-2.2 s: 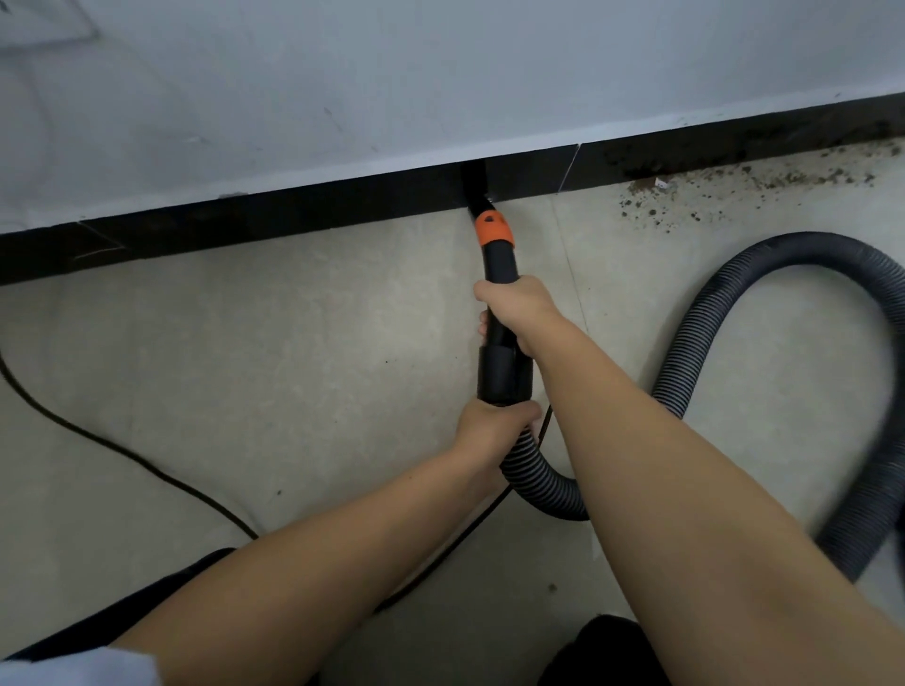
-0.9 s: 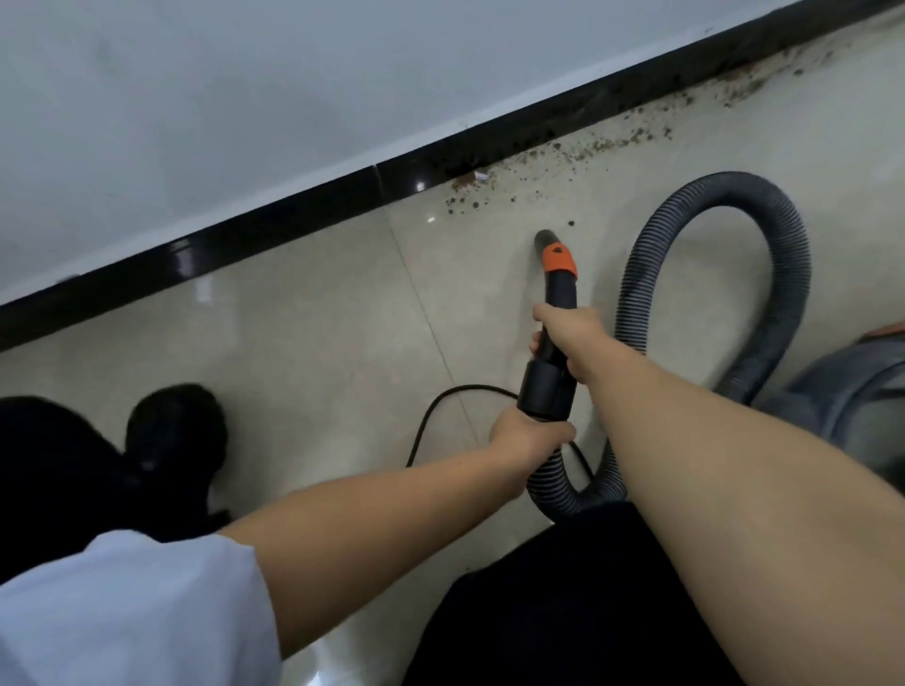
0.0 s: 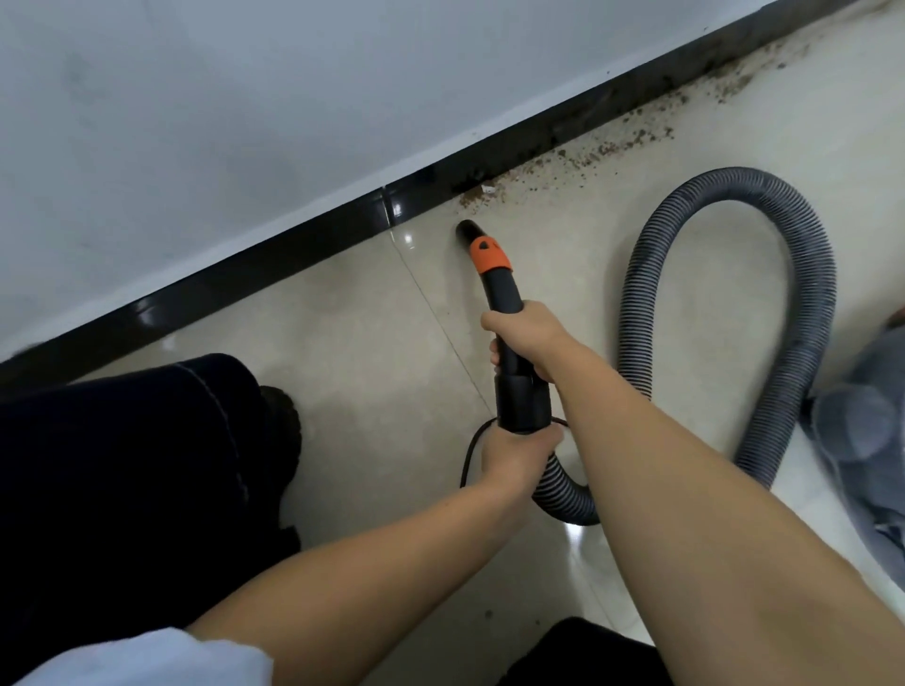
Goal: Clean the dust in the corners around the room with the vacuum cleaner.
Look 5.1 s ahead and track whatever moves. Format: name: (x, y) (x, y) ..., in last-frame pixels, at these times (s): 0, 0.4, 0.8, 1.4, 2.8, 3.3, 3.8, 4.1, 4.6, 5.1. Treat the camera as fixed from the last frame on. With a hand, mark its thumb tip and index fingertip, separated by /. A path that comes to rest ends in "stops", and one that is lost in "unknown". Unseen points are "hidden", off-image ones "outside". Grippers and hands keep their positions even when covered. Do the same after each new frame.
black vacuum hose and nozzle with orange collar: (505, 303) (557, 263) (572, 228) (517, 278) (564, 213) (489, 262) (511, 280) (606, 252) (590, 219) (618, 185)
left hand: (563, 431)/(547, 420) (579, 395)/(566, 383) (594, 353)/(578, 346) (570, 402)/(552, 389) (574, 335)/(556, 327) (522, 389)/(507, 378) (538, 409)/(524, 398) (596, 382)/(586, 373) unknown
right hand: (486, 326)/(493, 324) (532, 282)/(543, 283) (546, 248)/(555, 249) (495, 302)/(503, 300) (537, 231)/(546, 232) (466, 284)/(474, 284) (487, 298)/(495, 300) (576, 267)/(585, 269) (562, 234)/(569, 239) (584, 198)/(595, 207)

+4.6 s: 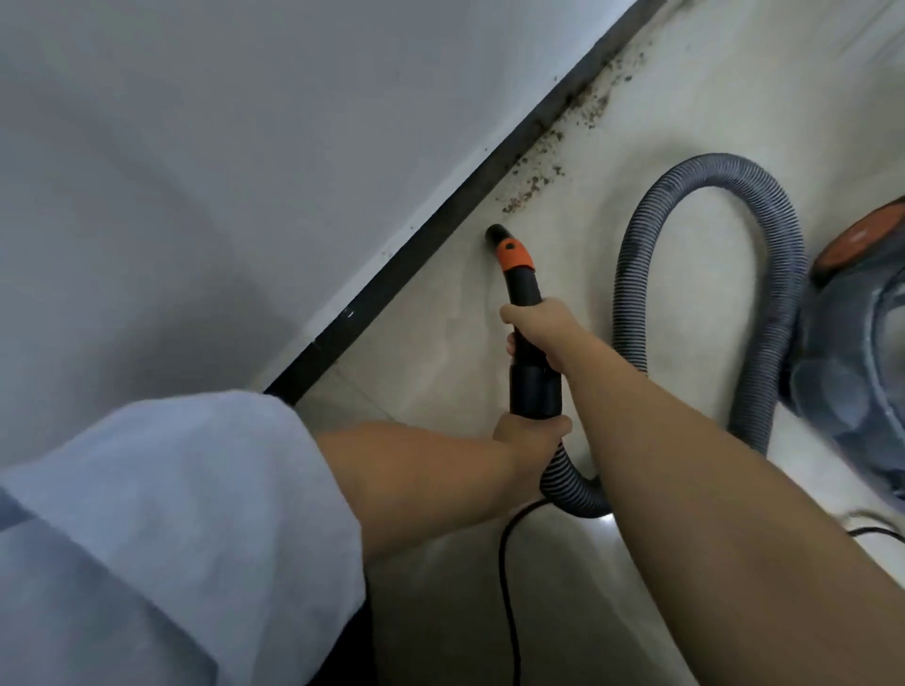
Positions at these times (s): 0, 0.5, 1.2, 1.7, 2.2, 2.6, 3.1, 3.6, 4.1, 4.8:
black vacuum hose and nozzle with orange collar: (525, 298) (538, 259) (645, 196) (627, 181) (595, 226) (570, 245) (603, 174) (594, 167) (570, 210) (580, 282)
right hand: (504, 321)/(513, 323) (511, 280)/(524, 281) (616, 222)/(622, 223) (607, 205)/(614, 206) (578, 253)/(585, 252) (556, 269)/(564, 266) (580, 197)/(591, 197) (574, 191)/(583, 191) (552, 237)/(562, 236) (569, 312)/(575, 307)

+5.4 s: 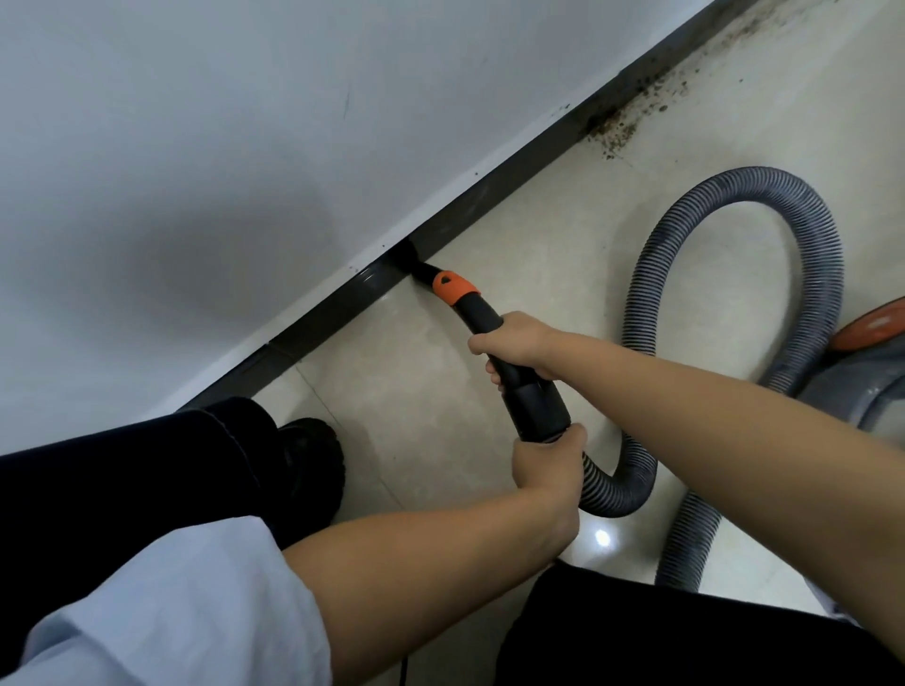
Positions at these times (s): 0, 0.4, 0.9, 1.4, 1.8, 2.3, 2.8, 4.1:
black vacuum hose and nozzle with orange collar: (486, 324) (636, 320) (661, 240) (749, 56) hidden hidden hidden hidden
left hand: (578, 431)/(560, 431) (655, 459)/(637, 445) (653, 363)/(635, 357) (757, 275)/(672, 263) unknown
right hand: (473, 353)/(482, 349) (602, 337)/(613, 341) (628, 253)/(641, 256) (698, 69)/(716, 77) unknown

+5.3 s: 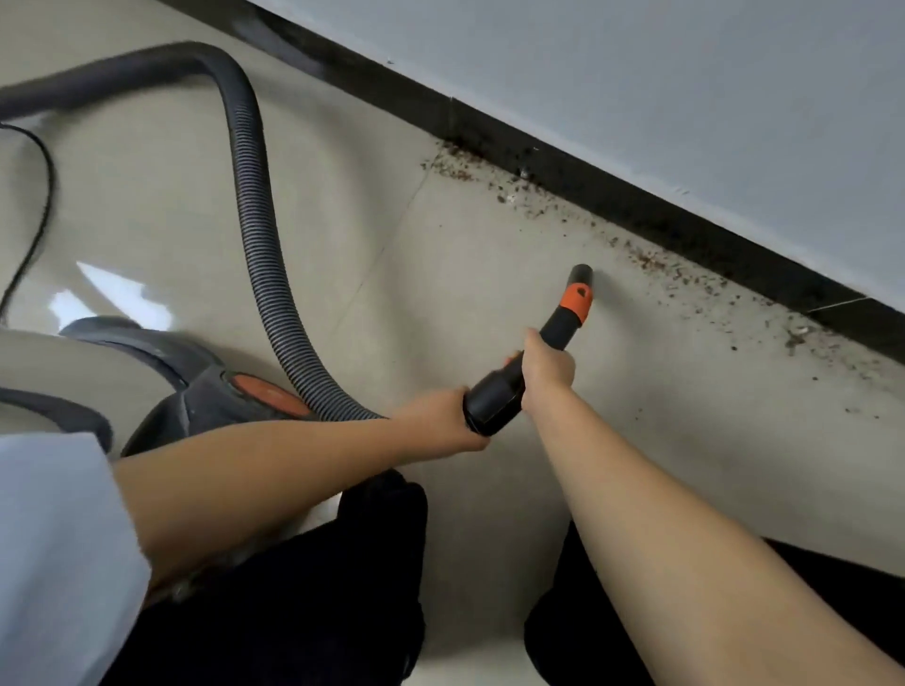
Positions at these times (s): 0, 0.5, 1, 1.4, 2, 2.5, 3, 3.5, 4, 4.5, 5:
black vacuum hose and nozzle with orange collar: (552, 339) (483, 278) (429, 248) (442, 246) (568, 288) (521, 261) (477, 229) (452, 205) (465, 217) (524, 250) (449, 229)
left hand: (489, 442)/(478, 419) (452, 392)/(441, 378) (409, 356)/(396, 343) (406, 351)/(395, 340) (497, 380)/(486, 367) (480, 372)/(467, 358) (452, 340)/(441, 332) (436, 315)/(424, 307) (446, 328)/(433, 319) (482, 356)/(468, 346) (451, 340)/(436, 331)
right hand: (520, 337)/(521, 346) (456, 288)/(461, 292) (407, 257)/(411, 262) (416, 251)/(419, 259) (537, 287)/(541, 294) (492, 269)/(498, 274) (451, 242)/(459, 245) (427, 220)/(438, 222) (442, 231)/(451, 234) (494, 258)/(500, 264) (426, 245)/(437, 245)

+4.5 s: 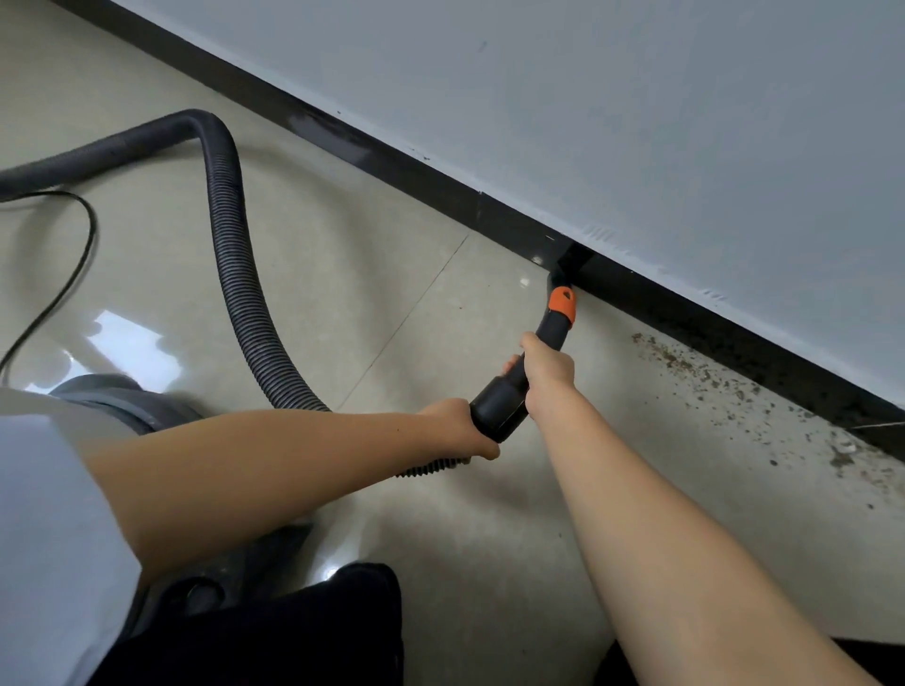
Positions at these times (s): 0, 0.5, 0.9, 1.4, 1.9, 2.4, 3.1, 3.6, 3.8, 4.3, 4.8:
black vacuum hose and nozzle with orange collar: (547, 341) (471, 314) (479, 340) (514, 374) (555, 390) (675, 521) (783, 589) (696, 520) (766, 556) (740, 520) (712, 488)
left hand: (497, 452)/(483, 438) (465, 432)/(449, 420) (496, 470)/(480, 459) (498, 507)/(482, 493) (542, 532)/(528, 516) outside/(629, 668) outside (671, 672)/(657, 652) outside/(700, 673) (712, 673)/(708, 658) (688, 634)/(682, 620)
right hand: (516, 346)/(521, 353) (446, 328)/(457, 329) (453, 357)/(462, 357) (484, 384)/(495, 386) (522, 398)/(531, 401) (643, 524)/(649, 529) (737, 576)/(747, 583) (661, 523)/(670, 526) (722, 547)/(732, 555) (699, 519)/(707, 525) (676, 493)/(684, 493)

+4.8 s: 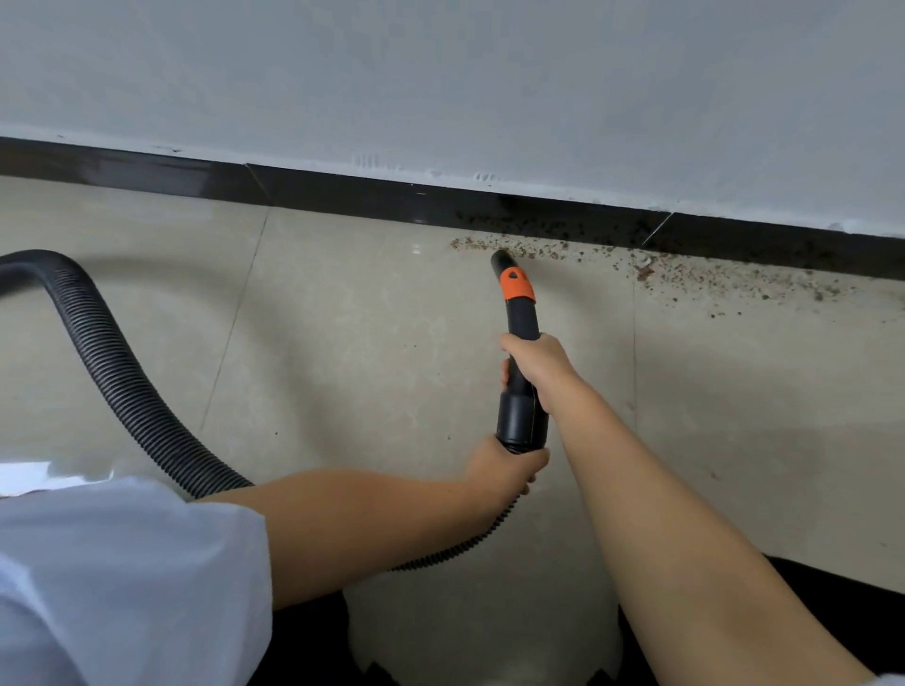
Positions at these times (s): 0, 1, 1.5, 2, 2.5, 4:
black vacuum hose and nozzle with orange collar: (523, 334) (496, 317) (508, 309) (593, 315) (507, 327) (796, 415)
left hand: (546, 456)/(537, 448) (523, 433)/(515, 426) (518, 424)/(510, 416) (583, 430)/(573, 419) (540, 445)/(532, 440) (785, 546)/(764, 529)
right hand: (502, 352)/(507, 349) (476, 336)/(480, 332) (486, 324)/(492, 321) (566, 325)/(574, 325) (486, 346)/(493, 343) (753, 419)/(765, 422)

